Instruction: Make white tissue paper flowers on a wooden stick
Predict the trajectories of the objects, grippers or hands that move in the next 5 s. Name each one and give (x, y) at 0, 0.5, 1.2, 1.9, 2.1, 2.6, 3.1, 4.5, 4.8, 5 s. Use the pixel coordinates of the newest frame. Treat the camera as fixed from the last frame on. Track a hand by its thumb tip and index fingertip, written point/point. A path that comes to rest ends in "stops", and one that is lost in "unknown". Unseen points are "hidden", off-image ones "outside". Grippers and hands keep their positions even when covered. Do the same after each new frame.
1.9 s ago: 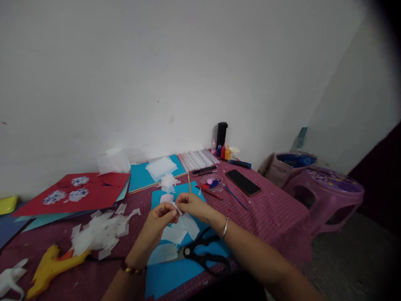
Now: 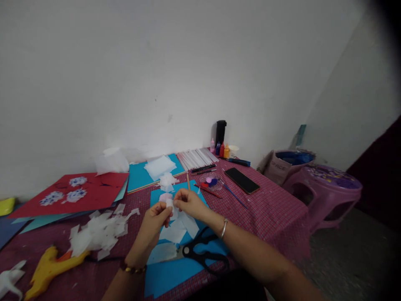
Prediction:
right hand: (174, 204)/(175, 203) (174, 206)/(173, 205) (173, 210)/(174, 209) (175, 211)/(174, 210) (176, 211)/(175, 211) (175, 209)/(174, 210) (175, 207)/(167, 209) (175, 209)/(177, 211) stops

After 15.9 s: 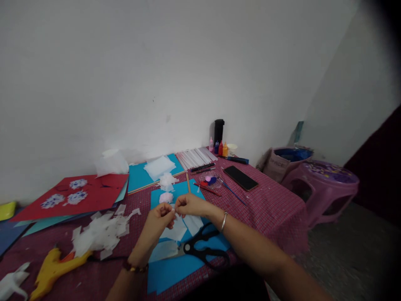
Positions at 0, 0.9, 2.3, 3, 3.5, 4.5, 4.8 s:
white tissue paper strip: (174, 211) (174, 209) (175, 211) (180, 199) (170, 198) (171, 205) (173, 203)
left hand: (177, 210)/(172, 213) (175, 212)/(174, 216) (171, 214)/(171, 201) (170, 209)/(166, 215) (162, 202)/(158, 197) (169, 213)/(169, 193) (172, 212)/(171, 211)
right hand: (177, 212)/(177, 212) (177, 211)/(177, 210) (176, 210)/(177, 209) (193, 183)/(197, 183) (190, 189)/(189, 186) (172, 211)/(177, 211) (175, 207)/(178, 208)

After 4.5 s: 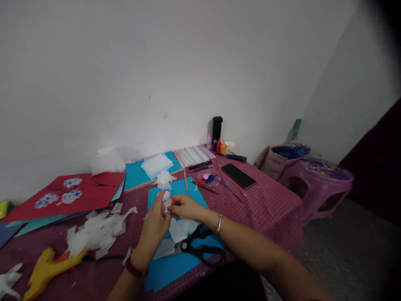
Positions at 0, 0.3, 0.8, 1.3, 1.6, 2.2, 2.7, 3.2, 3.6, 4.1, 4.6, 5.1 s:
left hand: (166, 212)/(165, 191) (168, 210)/(168, 210) (170, 207)/(170, 215) (172, 212)/(170, 219) (172, 212)/(170, 219) (170, 213)/(167, 220) (170, 214)/(165, 213) (166, 215)/(161, 212) (164, 201)/(166, 200) (163, 203)/(163, 211) (167, 206)/(161, 210) (170, 206)/(166, 208)
right hand: (168, 209)/(174, 209) (172, 205)/(175, 206) (172, 207)/(173, 206) (172, 209)/(173, 208) (172, 210)/(173, 208) (168, 213)/(172, 209) (173, 212)/(170, 212) (172, 214)/(165, 201) (168, 211)/(173, 209) (169, 206)/(176, 207) (171, 209)/(169, 207) (172, 206)/(169, 209)

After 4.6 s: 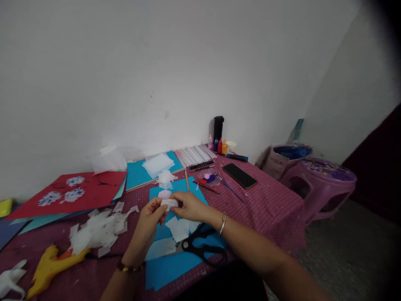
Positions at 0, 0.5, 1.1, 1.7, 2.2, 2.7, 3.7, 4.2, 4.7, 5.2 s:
white tissue paper strip: (169, 203) (166, 206) (172, 208) (170, 210) (169, 209) (167, 202) (174, 212) (167, 205) stops
left hand: (169, 205)/(163, 209) (171, 205)/(168, 207) (171, 205)/(165, 206) (170, 203)/(165, 206) (171, 203)/(168, 209) (164, 200)/(162, 206) (176, 208)/(175, 207) (171, 203)/(169, 200) (171, 204)/(171, 204) (171, 204)/(169, 205)
right hand: (172, 209)/(170, 206) (174, 205)/(171, 209) (174, 204)/(166, 204) (173, 206)/(169, 208) (175, 205)/(171, 208) (174, 203)/(171, 201) (171, 201)/(174, 203) (171, 205)/(173, 203) (172, 200)/(174, 200) (171, 205)/(173, 207)

